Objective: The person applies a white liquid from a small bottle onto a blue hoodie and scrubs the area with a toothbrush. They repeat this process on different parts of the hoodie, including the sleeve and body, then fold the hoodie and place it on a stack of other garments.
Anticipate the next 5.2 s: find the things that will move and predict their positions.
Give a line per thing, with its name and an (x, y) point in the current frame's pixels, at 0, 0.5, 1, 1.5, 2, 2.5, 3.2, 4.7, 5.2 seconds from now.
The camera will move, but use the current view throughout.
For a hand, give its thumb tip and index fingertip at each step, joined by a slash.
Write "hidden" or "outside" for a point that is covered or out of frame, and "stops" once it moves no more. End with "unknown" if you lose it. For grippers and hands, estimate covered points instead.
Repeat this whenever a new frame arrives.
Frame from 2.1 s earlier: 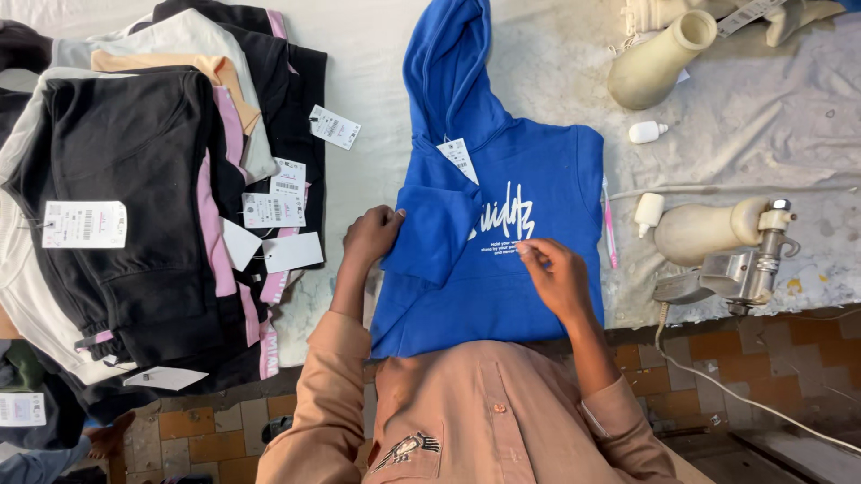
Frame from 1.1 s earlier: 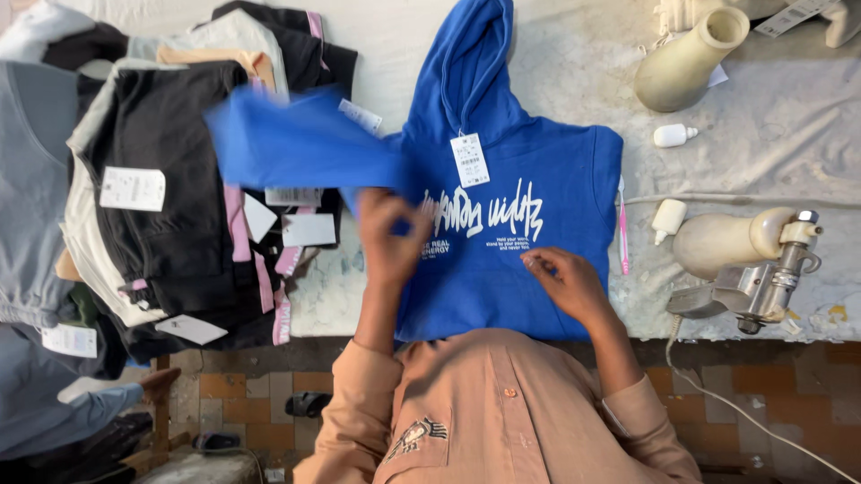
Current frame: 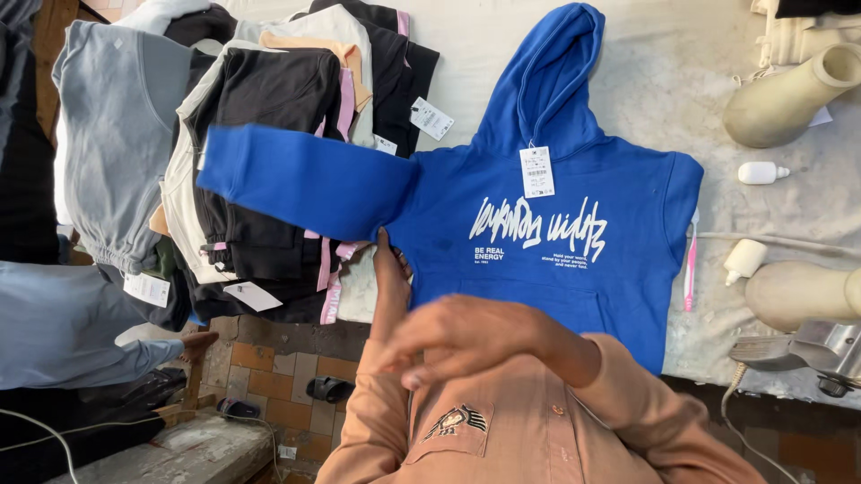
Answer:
blue hoodie: (531, 222) (543, 229) (503, 242) (505, 232) (534, 232) (513, 229) (498, 231) stops
left hand: (383, 221)/(392, 237) (606, 231)/(603, 222) (561, 171)/(580, 158) (491, 237)/(505, 212) (483, 206)/(475, 181) (394, 200)/(413, 168) (372, 253)/(336, 248) (522, 291)/(524, 239) (518, 292)/(518, 241)
right hand: (427, 364)/(399, 344) (653, 254)/(713, 246) (508, 300)/(505, 274) (591, 225)/(609, 216) (594, 214)/(616, 217) (566, 285)/(552, 268) (528, 251)/(531, 242) (525, 246)/(534, 245) (523, 241)/(531, 244)

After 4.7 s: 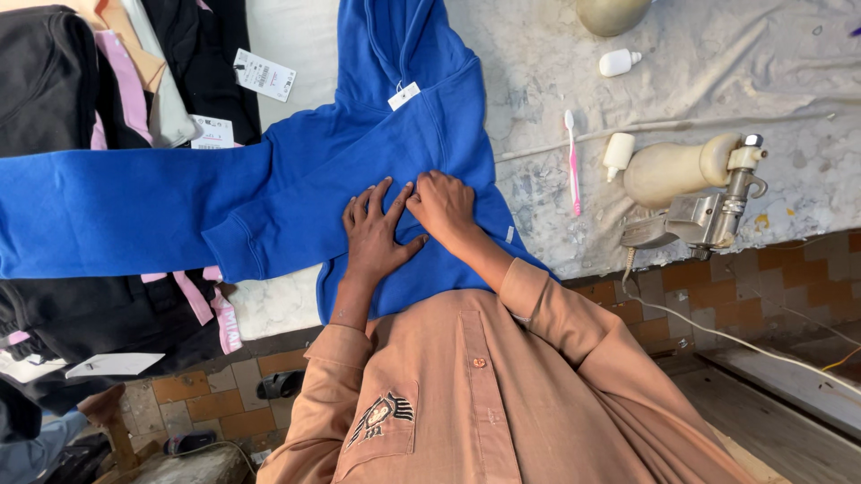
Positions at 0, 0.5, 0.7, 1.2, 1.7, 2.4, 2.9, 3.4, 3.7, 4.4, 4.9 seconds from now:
small white dropper bottle: (618, 62) (618, 62) (618, 62) (618, 62) (618, 62) (618, 62) (618, 62) (618, 62) (627, 58) (452, 211) (437, 201)
left hand: (425, 240)/(410, 186) (422, 242)/(405, 189) (420, 244)/(404, 191) (422, 242)/(406, 185) (428, 237)/(408, 177) (413, 260)/(390, 217) (414, 258)/(390, 220) (419, 206)/(399, 178) (404, 200)/(401, 177) (415, 221)/(386, 188) (404, 224)/(384, 190)
right hand: (414, 192)/(423, 189) (410, 188)/(419, 189) (407, 188)/(417, 190) (412, 193)/(419, 187) (411, 194)/(419, 185) (545, 202)/(555, 208) (577, 206)/(580, 203) (598, 132)/(608, 129) (612, 33)/(650, 49) (451, 219)/(446, 198) (435, 216)/(426, 194)

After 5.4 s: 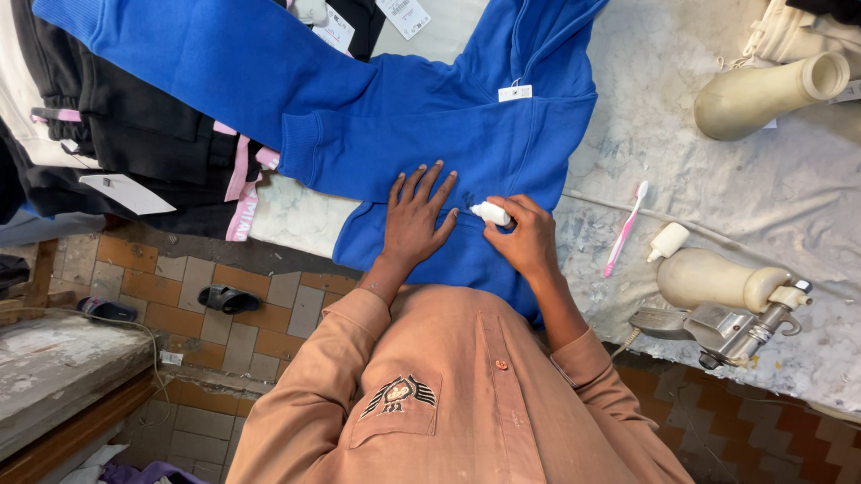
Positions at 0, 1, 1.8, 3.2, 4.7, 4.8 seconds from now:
small white dropper bottle: (492, 212) (488, 204) (498, 204) (599, 235) stops
pink and white toothbrush: (626, 229) (626, 229) (626, 229) (641, 223) (476, 247) (488, 237)
left hand: (455, 211)/(453, 171) (454, 210)/(454, 171) (454, 209)/(453, 170) (460, 196)/(469, 183) (443, 228)/(496, 176) (443, 226)/(497, 177)
right hand: (486, 219)/(489, 194) (484, 214)/(487, 189) (492, 212)/(495, 189) (635, 223)/(654, 217) (484, 239)/(477, 222) (485, 238)/(479, 221)

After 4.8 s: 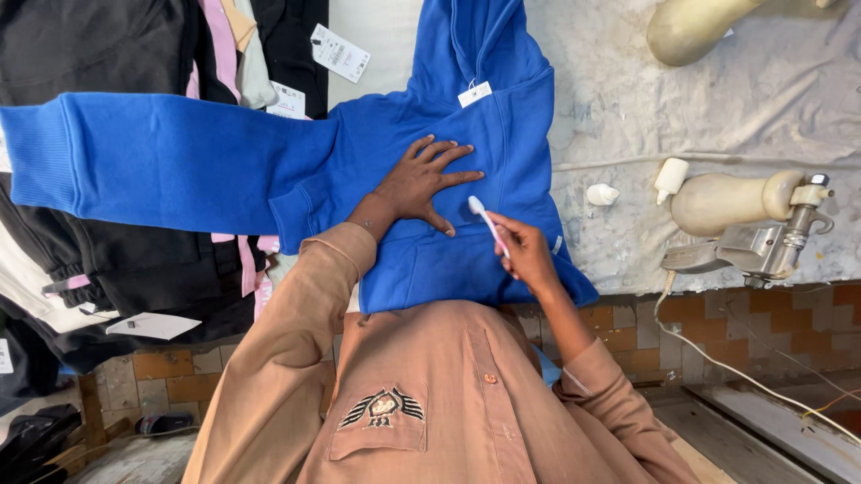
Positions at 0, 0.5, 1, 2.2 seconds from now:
pink and white toothbrush: (495, 234) (529, 215) (494, 224) (487, 250)
left hand: (450, 240)/(484, 175) (456, 228)/(479, 174) (444, 232)/(467, 195) (449, 228)/(472, 190)
right hand: (493, 236)/(481, 221) (523, 224)/(517, 203) (487, 237)/(478, 218) (493, 240)/(484, 220)

